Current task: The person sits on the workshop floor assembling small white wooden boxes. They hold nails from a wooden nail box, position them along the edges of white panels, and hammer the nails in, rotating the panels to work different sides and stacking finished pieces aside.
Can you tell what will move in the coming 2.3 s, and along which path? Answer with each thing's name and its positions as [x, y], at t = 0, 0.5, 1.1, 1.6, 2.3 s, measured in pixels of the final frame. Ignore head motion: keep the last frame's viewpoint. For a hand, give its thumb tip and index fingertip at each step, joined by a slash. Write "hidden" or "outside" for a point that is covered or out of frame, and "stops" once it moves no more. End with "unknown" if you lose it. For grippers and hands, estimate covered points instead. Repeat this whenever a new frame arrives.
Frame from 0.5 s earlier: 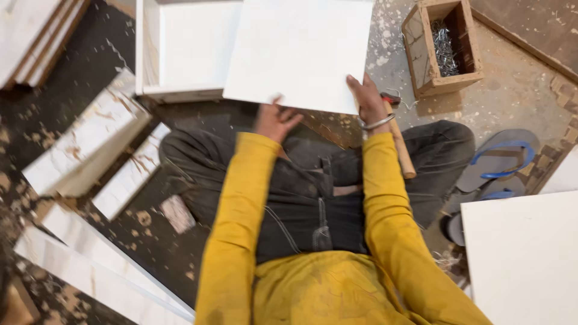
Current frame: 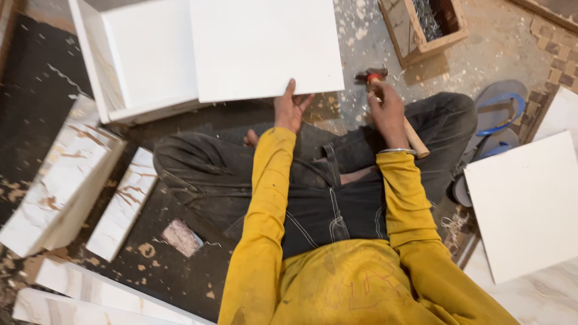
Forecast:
white square panel: [266, 38] [267, 37] [274, 149] [398, 38] [249, 60]
left hand: [292, 79]/[297, 77] [287, 90]/[280, 76] [269, 93]/[259, 70] [333, 106]/[337, 68] [275, 86]/[275, 86]
right hand: [367, 92]/[372, 79] [355, 99]/[354, 84] [355, 133]/[350, 97] [440, 77]/[463, 55] [380, 80]/[387, 67]

